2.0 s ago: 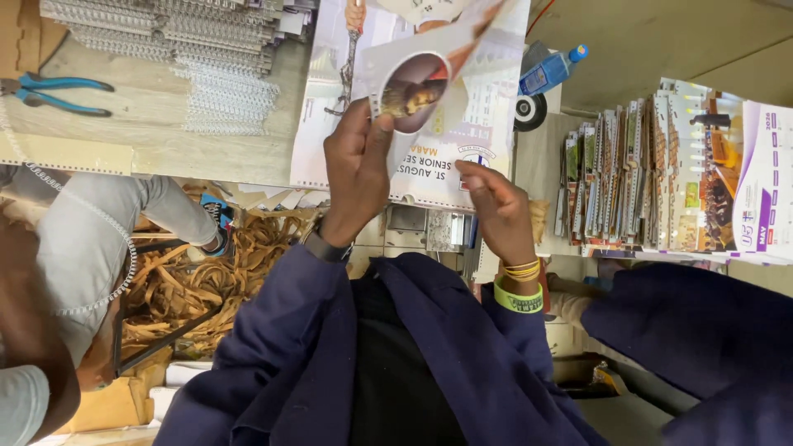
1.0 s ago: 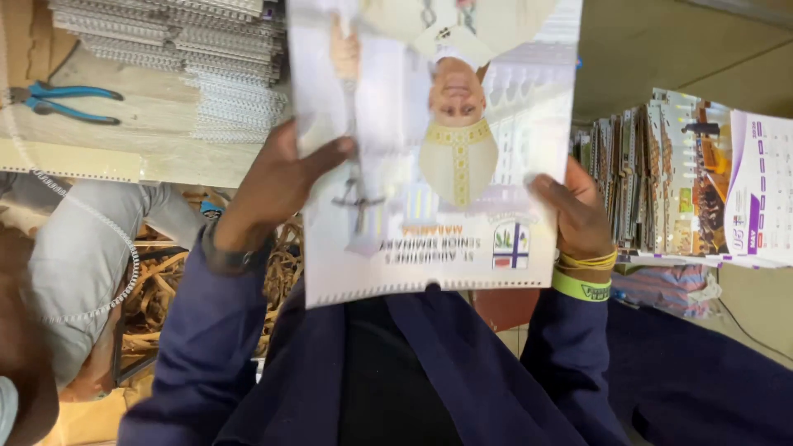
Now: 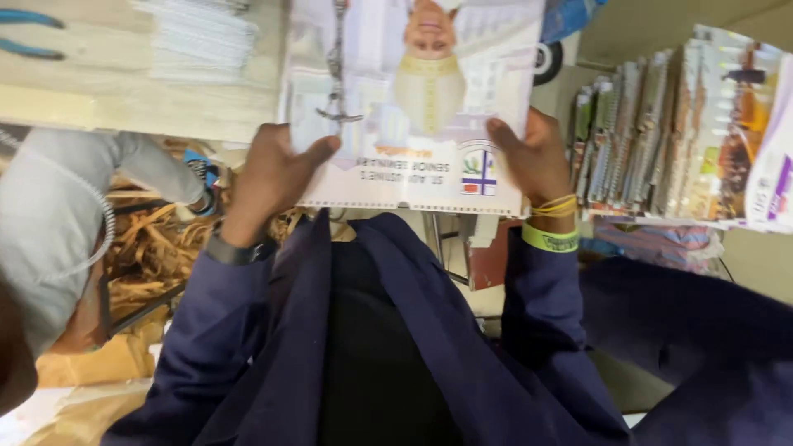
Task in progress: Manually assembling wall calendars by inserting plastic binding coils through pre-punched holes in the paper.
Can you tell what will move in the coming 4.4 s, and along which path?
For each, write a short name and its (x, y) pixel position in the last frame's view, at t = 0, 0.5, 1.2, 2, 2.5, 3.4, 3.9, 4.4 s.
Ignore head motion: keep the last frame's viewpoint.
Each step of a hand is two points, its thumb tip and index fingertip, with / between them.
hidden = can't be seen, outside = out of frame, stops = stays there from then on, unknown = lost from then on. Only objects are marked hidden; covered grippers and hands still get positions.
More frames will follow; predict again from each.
wall calendar with pope cover: (421, 56) (398, 121) (412, 95) (370, 74) (320, 31) (315, 42) (305, 31) (322, 37)
punched cardboard strip: hidden hidden (407, 208) (366, 203) (299, 194) hidden hidden hidden
white binding coil: hidden hidden hidden hidden hidden (195, 111) (185, 90) (134, 74)
left hand: (334, 142)/(308, 171) (314, 165)/(271, 195) (292, 200)/(316, 195) (298, 198)/(302, 218) (290, 194)/(277, 225) (305, 194)/(288, 226) (305, 188)/(285, 218) (313, 190)/(296, 218)
right hand: (497, 110)/(495, 118) (477, 204)/(499, 203) (473, 228)/(476, 182) (422, 232)/(403, 179) (213, 117)/(212, 91) (220, 116)/(220, 107) (204, 94)/(212, 85) (166, 93)/(165, 83)

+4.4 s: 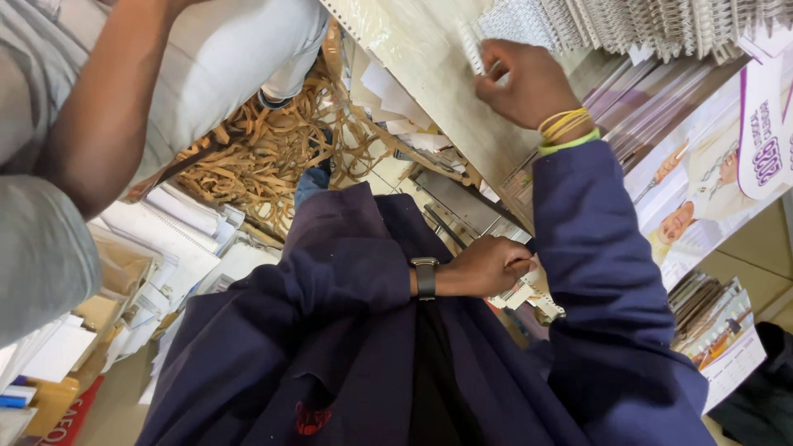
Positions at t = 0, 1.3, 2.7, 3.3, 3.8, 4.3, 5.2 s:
wall calendar with pope cover: (684, 208) (714, 204) (733, 249) (716, 229) (708, 212) (712, 199) (694, 201)
punched cardboard strip: hidden (555, 281) (623, 324) (603, 300) (544, 257) (552, 257) hidden
white binding coil: (472, 52) (612, 102) (541, 277) (551, 278) hidden hidden hidden
white binding coil: hidden hidden (529, 149) (529, 149) (517, 126) (507, 107) hidden
left hand: (535, 263)/(506, 273) (538, 264)/(508, 275) (558, 286)/(545, 294) (558, 266)/(542, 265) (554, 268)/(543, 270) (559, 271)/(531, 278) (558, 274)/(534, 277)
right hand: (478, 87)/(494, 87) (580, 135)/(599, 151) (558, 288)/(552, 300) (574, 289)/(534, 304) (477, 92)/(484, 92) (500, 111)/(518, 105) (468, 146)/(485, 112)

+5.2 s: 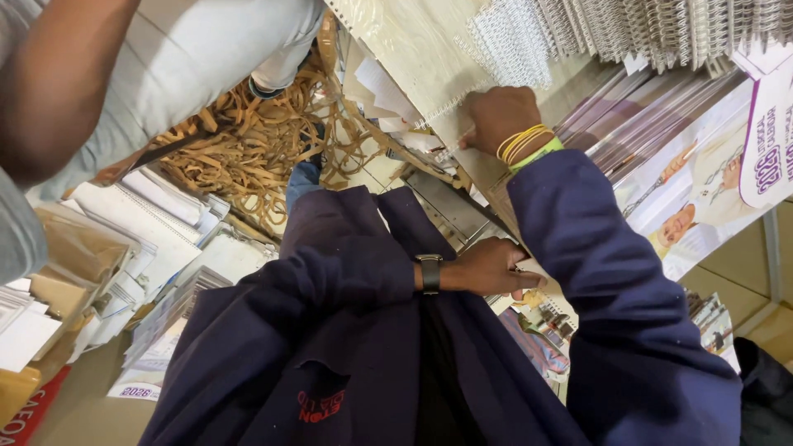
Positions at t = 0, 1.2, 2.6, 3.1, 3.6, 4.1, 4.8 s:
wall calendar with pope cover: (682, 217) (675, 225) (666, 231) (673, 224) (647, 241) (641, 278) (617, 256)
punched cardboard strip: hidden hidden hidden (526, 275) (568, 300) (585, 312) (560, 289)
white binding coil: hidden hidden (424, 39) (529, 72) (621, 360) (600, 353) (574, 322)
white binding coil: (449, 107) hidden hidden (436, 48) stops
left hand: (543, 284)/(519, 285) (538, 289)/(523, 294) (519, 300)/(506, 295) (532, 293)/(500, 292) (542, 328)/(542, 309) (563, 320)/(555, 328) (565, 315)/(556, 313)
right hand: (460, 149)/(479, 115) (422, 93)/(440, 103) (452, 28)/(446, 52) (520, 101)/(511, 84) (625, 378)/(638, 355) (598, 357)/(598, 351) (575, 326)/(569, 329)

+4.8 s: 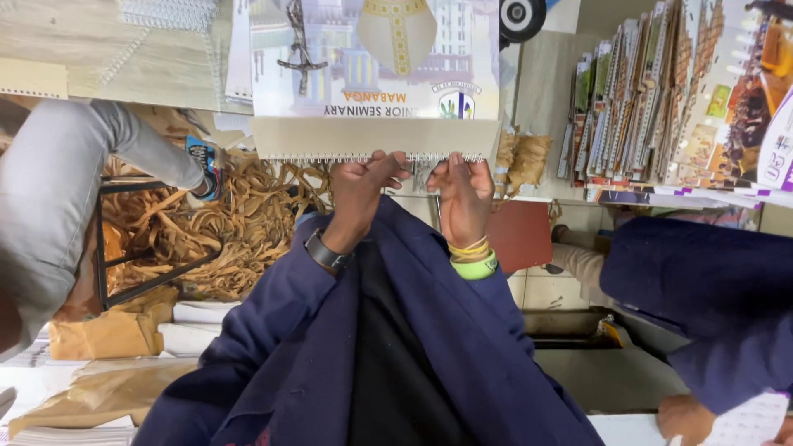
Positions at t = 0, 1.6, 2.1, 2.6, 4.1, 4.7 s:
wall calendar with pope cover: (378, 56) (391, 13) outside outside hidden hidden
punched cardboard strip: (375, 139) (443, 155) outside hidden hidden hidden
white binding coil: (316, 159) (372, 196) hidden hidden hidden hidden
white binding coil: (446, 157) (513, 158) hidden hidden hidden hidden
left hand: (402, 158)/(400, 164) (372, 197)/(385, 222) (265, 42)/(250, 3) outside (400, 119)/(403, 83) (420, 106)/(409, 56)
right hand: (452, 161)/(451, 170) (483, 159)/(485, 169) outside unknown

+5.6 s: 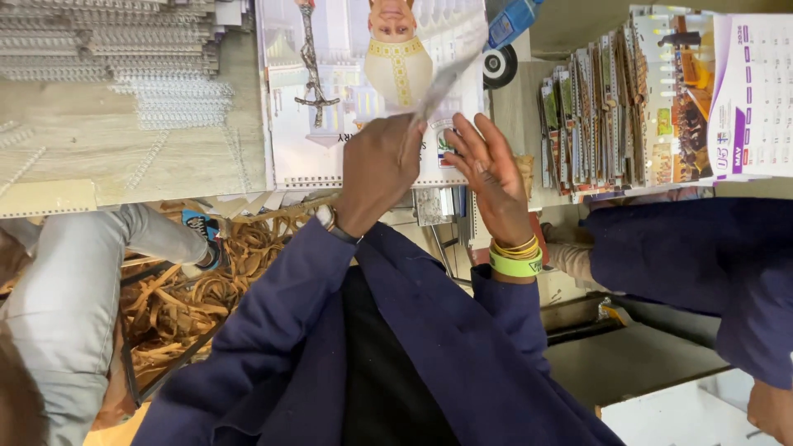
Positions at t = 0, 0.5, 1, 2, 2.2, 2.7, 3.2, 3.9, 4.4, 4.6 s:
wall calendar with pope cover: (378, 62) (406, 103) (460, 63) (393, 87) (389, 95) (381, 128) (384, 120) (384, 113) (380, 88) (380, 89)
punched cardboard strip: hidden hidden hidden hidden hidden hidden hidden (543, 101) (389, 193) (385, 192)
left hand: (428, 130)/(416, 127) (426, 246)/(429, 232) (334, 54)/(344, 71) (319, 147)/(293, 165) (317, 191)/(312, 214) (306, 206)/(314, 211) (309, 201)/(315, 204) (312, 202)/(321, 203) (293, 199)/(306, 210) (300, 203)/(299, 221)
right hand: (479, 167)/(482, 118) (508, 116)/(482, 98) (623, 68)/(625, 7) (470, 92)/(460, 85) (487, 94)/(477, 78) (477, 210)/(487, 208) (490, 203)/(498, 197) (526, 180)/(536, 149) (454, 212)/(440, 176) (451, 212)/(437, 176)

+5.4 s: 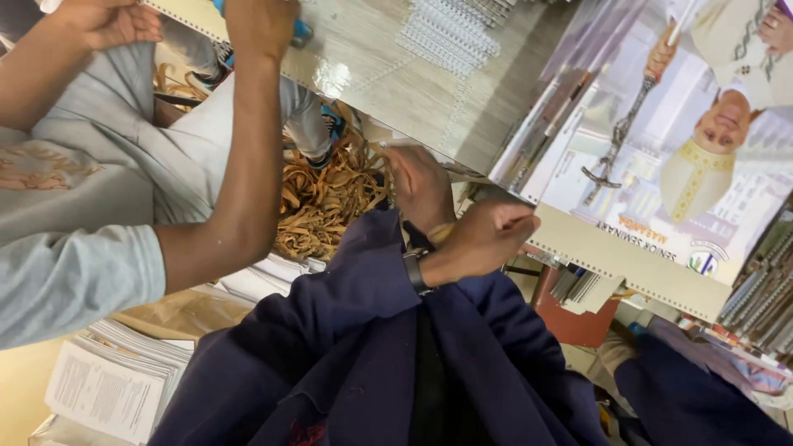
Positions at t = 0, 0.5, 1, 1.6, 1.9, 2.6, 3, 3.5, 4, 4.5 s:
wall calendar with pope cover: (700, 136) (703, 133) (694, 158) (673, 155) (676, 154) (647, 174) (650, 170) (700, 142) (700, 135) (700, 135)
punched cardboard strip: (626, 263) (628, 263) (621, 263) (624, 258) (629, 255) (609, 257) (613, 256) (633, 263) (625, 258) (625, 258)
white binding coil: (384, 72) (438, 172) (504, 293) (536, 244) (552, 243) (549, 247) (542, 243) (574, 261) (569, 256) (569, 256)
white binding coil: (456, 109) (456, 109) (456, 109) (456, 109) (456, 109) (456, 109) (456, 109) (456, 109) (459, 114) (449, 95)
left hand: (529, 222)/(535, 218) (531, 227)/(530, 244) (530, 215)/(536, 216) (533, 212)/(540, 214) (544, 230)/(545, 219) (548, 243)/(544, 243) (556, 242)/(538, 245) (536, 226)/(483, 245) (427, 99)/(437, 105) (395, 116)/(395, 105)
right hand: (400, 171)/(386, 157) (356, 98)/(354, 97) (514, 298)/(504, 285) (541, 242)/(533, 244) (547, 245)/(535, 235) (565, 257)/(562, 269) (591, 256)/(571, 275) (421, 143)/(446, 118) (459, 132)/(465, 110) (451, 127)/(453, 88)

